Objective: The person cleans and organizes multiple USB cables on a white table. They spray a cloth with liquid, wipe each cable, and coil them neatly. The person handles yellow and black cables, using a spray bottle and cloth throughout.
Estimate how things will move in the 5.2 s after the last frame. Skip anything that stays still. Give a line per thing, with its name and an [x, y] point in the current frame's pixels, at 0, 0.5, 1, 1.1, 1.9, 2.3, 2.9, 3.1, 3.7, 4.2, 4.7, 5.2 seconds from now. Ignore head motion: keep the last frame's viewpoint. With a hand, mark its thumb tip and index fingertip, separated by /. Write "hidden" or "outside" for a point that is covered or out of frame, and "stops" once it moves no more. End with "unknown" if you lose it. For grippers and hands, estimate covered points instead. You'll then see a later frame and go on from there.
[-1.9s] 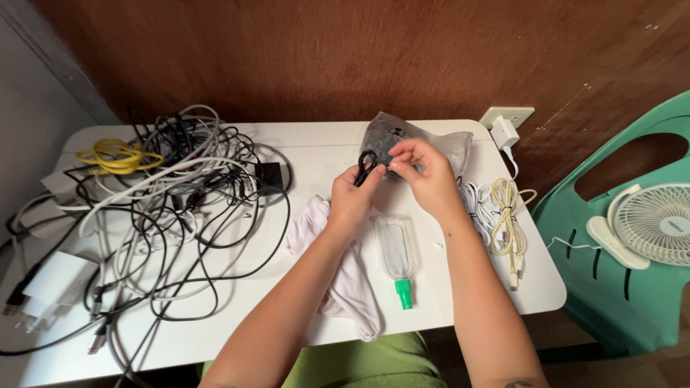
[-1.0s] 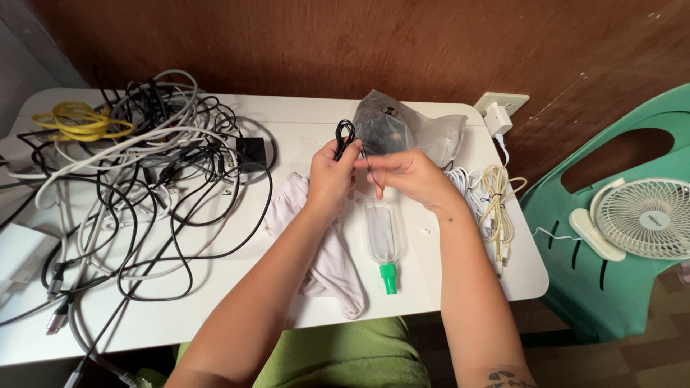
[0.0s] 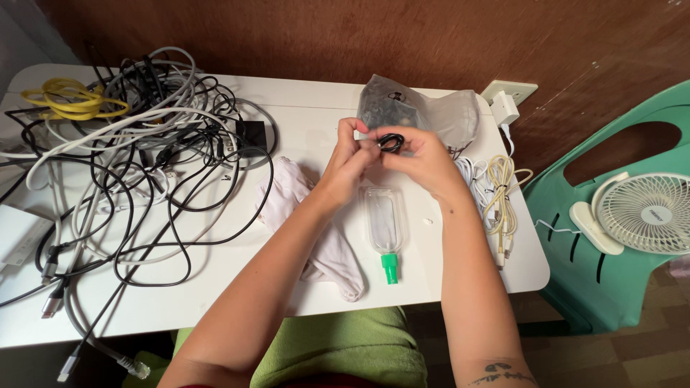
coiled black USB cable: [386, 143] [333, 110] [351, 117] [362, 118] [353, 117] [381, 125] [417, 187] [427, 191] [415, 189] [402, 187] stops
tangled pile of cables: [135, 153] [135, 153] [135, 153] [135, 153] [135, 153] [135, 153] [135, 153] [135, 153] [135, 153] [135, 153] [135, 153] [115, 157]
left hand: [377, 146]/[365, 131] [325, 106]/[334, 117] [351, 119]/[357, 120] [362, 123]/[364, 119] [352, 120]/[355, 121] [365, 132]/[373, 123] [399, 176]/[400, 172] [396, 176]/[398, 171] [354, 135]/[354, 126] [83, 239]/[69, 220] [37, 269]/[35, 253] [16, 264]/[4, 247]
right hand: [382, 159]/[375, 136] [381, 166]/[377, 176] [385, 124]/[383, 99] [388, 123]/[385, 101] [392, 139]/[387, 132] [383, 134]/[381, 127] [410, 172]/[413, 164] [416, 177]/[419, 166] [361, 150]/[365, 151] [215, 195]/[219, 192] [115, 239]/[103, 222] [208, 153]/[184, 154]

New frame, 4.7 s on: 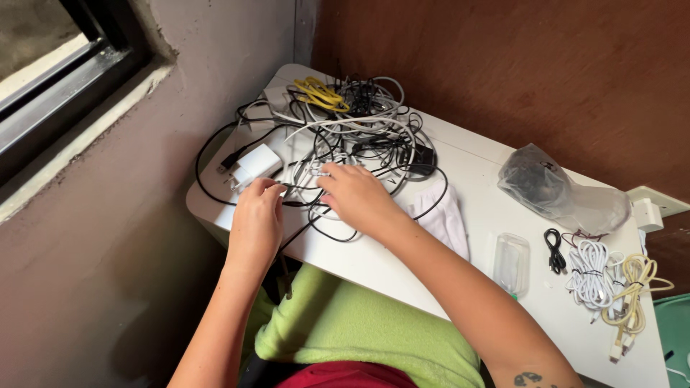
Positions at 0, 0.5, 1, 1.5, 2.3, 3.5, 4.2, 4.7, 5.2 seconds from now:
long white USB cable: [350, 121] [350, 121] [345, 171] [405, 127] [389, 197] [353, 132] [298, 113] [428, 134] [456, 154]
left hand: [278, 198]/[282, 188] [272, 190]/[271, 177] [338, 213]/[340, 199] [313, 213]/[311, 194] [363, 179]/[355, 156] [262, 140]/[258, 138] [262, 141]/[262, 137] [371, 210]/[373, 201] [391, 161]/[391, 118]
right hand: [323, 200]/[321, 186] [405, 167]/[390, 162] [351, 177]/[333, 162] [446, 126]/[430, 126] [472, 160]/[453, 194] [317, 196]/[314, 176] [321, 161]/[325, 134] [426, 138]/[409, 137] [510, 178]/[496, 180]

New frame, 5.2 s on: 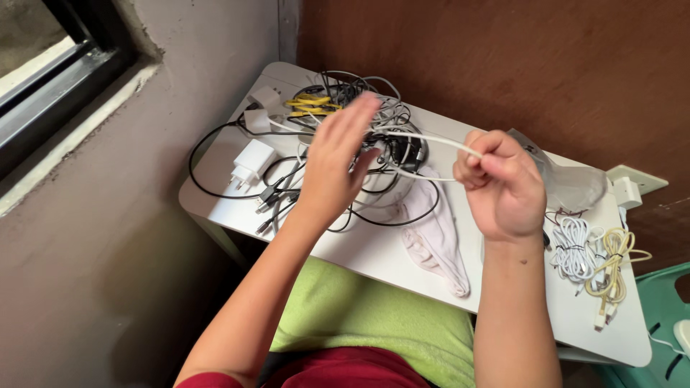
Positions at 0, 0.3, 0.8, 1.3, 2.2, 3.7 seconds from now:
long white USB cable: [442, 141] [484, 159] [440, 139] [460, 182] [620, 114] [435, 202]
tangled pile of cables: [350, 140] [354, 140] [386, 165] [357, 151] [350, 157] [358, 160]
left hand: [379, 150]/[376, 108] [383, 150]/[383, 144] [405, 87]/[425, 74] [432, 154]/[430, 106] [351, 145]/[355, 95] [417, 222]/[412, 214]
right hand: [494, 160]/[481, 163] [579, 176]/[568, 199] [463, 167]/[464, 157] [445, 129]/[429, 129] outside/[679, 105] [528, 256]/[507, 245]

